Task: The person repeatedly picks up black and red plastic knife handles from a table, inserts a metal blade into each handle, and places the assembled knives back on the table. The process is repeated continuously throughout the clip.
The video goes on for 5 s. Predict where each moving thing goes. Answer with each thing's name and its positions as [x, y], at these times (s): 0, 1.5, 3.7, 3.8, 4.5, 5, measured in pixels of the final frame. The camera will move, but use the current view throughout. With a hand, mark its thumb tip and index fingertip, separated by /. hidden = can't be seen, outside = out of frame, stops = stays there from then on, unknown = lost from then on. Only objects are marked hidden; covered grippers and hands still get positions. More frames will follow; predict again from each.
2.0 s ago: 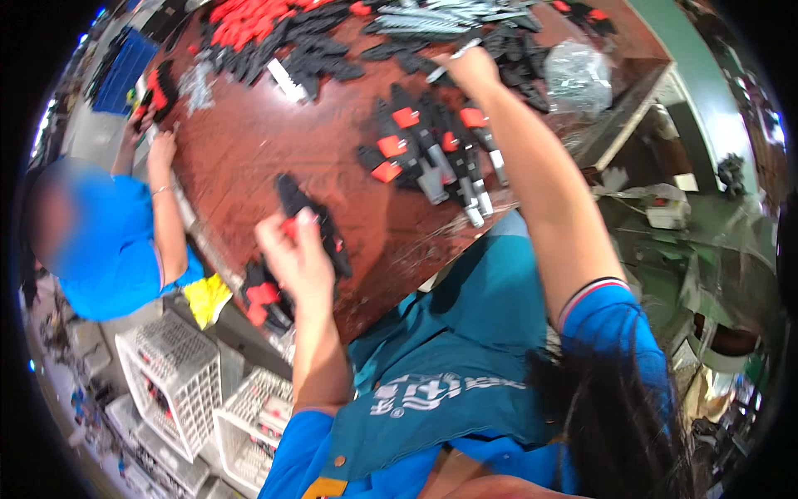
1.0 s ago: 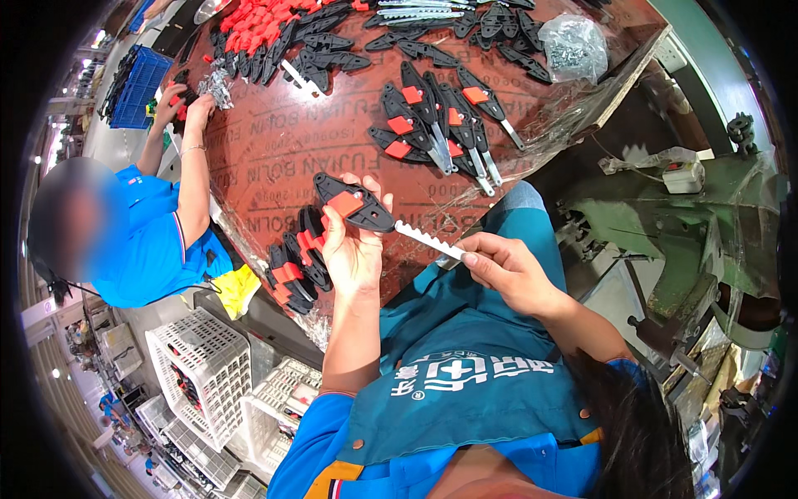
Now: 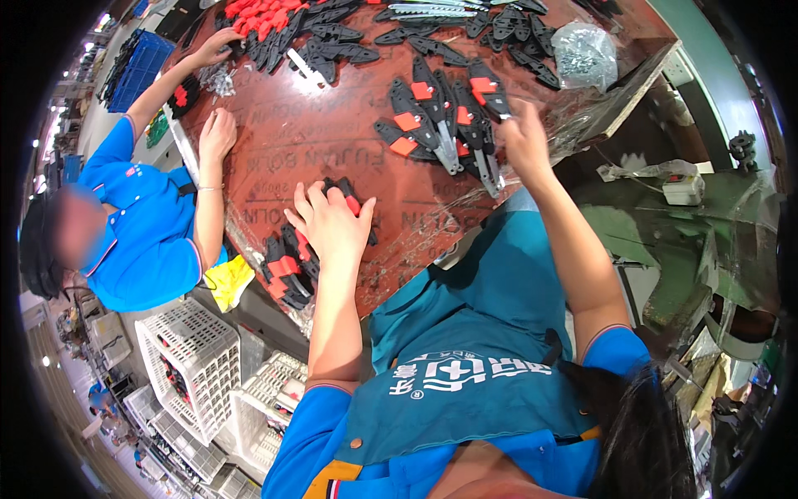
black and red knife handle: [489, 91] [472, 80] stops
bunch of metal blades: hidden [424, 25] [529, 116] [529, 108] stops
black and red knife handle: [350, 203] [349, 188] [386, 217] [371, 211] [385, 215] [404, 165]
notched metal blade: hidden hidden hidden [489, 158] [451, 247] [446, 213]
left hand: [361, 203]/[335, 199] [358, 201]/[364, 190] [346, 218]/[378, 187] [332, 216]/[353, 185] [351, 222]/[366, 186] [325, 202]/[312, 196]
right hand: [506, 121]/[509, 105] [459, 29]/[450, 15] [516, 99]/[527, 103] [515, 148]/[519, 159] [464, 235]/[462, 252] [456, 224]/[461, 236]

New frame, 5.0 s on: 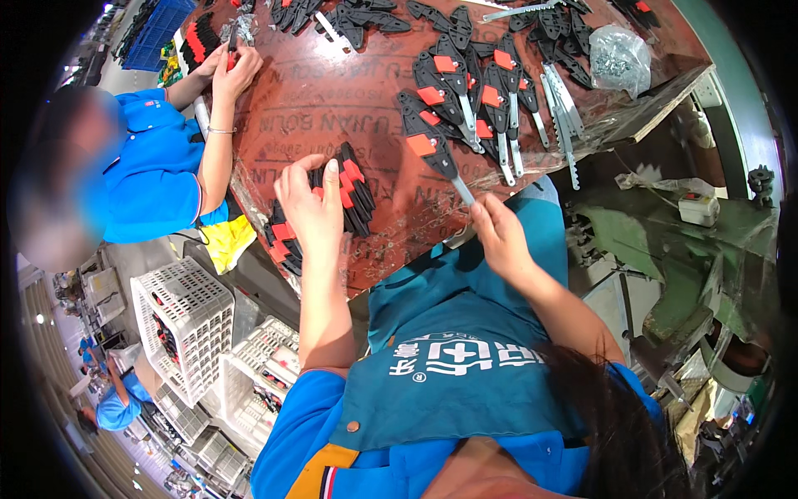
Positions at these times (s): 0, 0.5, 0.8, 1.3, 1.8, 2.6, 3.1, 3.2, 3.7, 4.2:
black and red knife handle: [426, 137] [401, 135] stops
notched metal blade: [464, 192] [456, 165] stops
black and red knife handle: [355, 185] [348, 169] [366, 177] [396, 200] [365, 177] [378, 188] [376, 177] [377, 177] [406, 104] [406, 104]
notched metal blade: hidden [569, 140] [561, 132] [556, 122] [491, 197] [464, 231] [450, 220] [439, 227] [446, 149] [447, 152]
left hand: [338, 167]/[325, 159] [342, 164]/[328, 163] [343, 186]/[362, 146] [368, 181]/[399, 160] [322, 186]/[347, 150] [340, 195]/[356, 156] [330, 179]/[364, 137] [321, 170]/[366, 136] [357, 183]/[338, 171] [361, 181]/[347, 159]
right hand: [471, 206]/[474, 219] [559, 157]/[575, 162] [559, 146]/[576, 153] [565, 135]/[574, 135] [529, 190]/[531, 202] [479, 225]/[474, 235] [468, 228]/[462, 248] [459, 239]/[456, 258] [470, 168]/[487, 152] [550, 109]/[557, 111]

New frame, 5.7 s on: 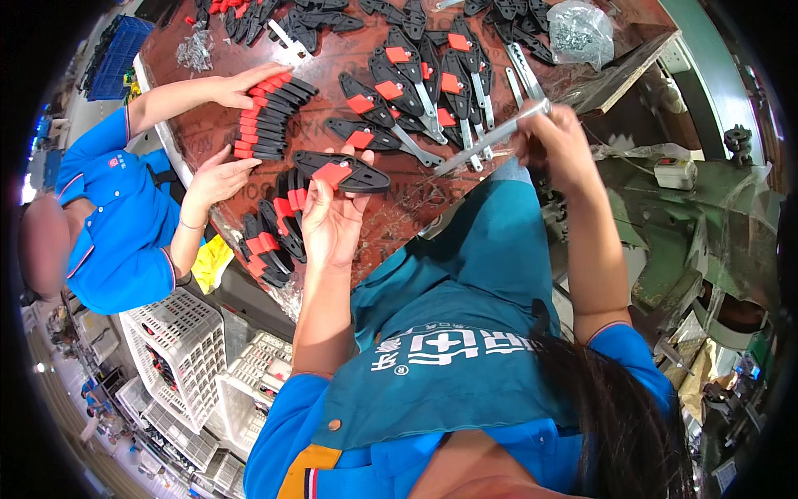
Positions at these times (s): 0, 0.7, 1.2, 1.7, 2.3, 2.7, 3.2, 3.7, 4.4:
black and red knife handle: [342, 172] [375, 194] [408, 145] [301, 163] [318, 186] [341, 184] [345, 181] [344, 174] [382, 94]
notched metal blade: [493, 137] [457, 221] [464, 185] [398, 203] [390, 233] [400, 231] [399, 229] [405, 228] [419, 133]
left hand: [312, 180]/[330, 150] [352, 208]/[351, 161] [313, 177]/[314, 159] [250, 150]/[290, 138] [274, 165]/[314, 159] [308, 171]/[352, 161] [298, 183]/[344, 151] [281, 172]/[339, 138] [302, 193]/[285, 190]
right hand: [519, 119]/[515, 135] [455, 215]/[423, 228] [472, 188]/[439, 201] [436, 242]/[437, 274] [425, 252]/[441, 283] [415, 239]/[427, 270] [413, 236]/[426, 269] [422, 239]/[433, 273] [427, 148]/[425, 176]

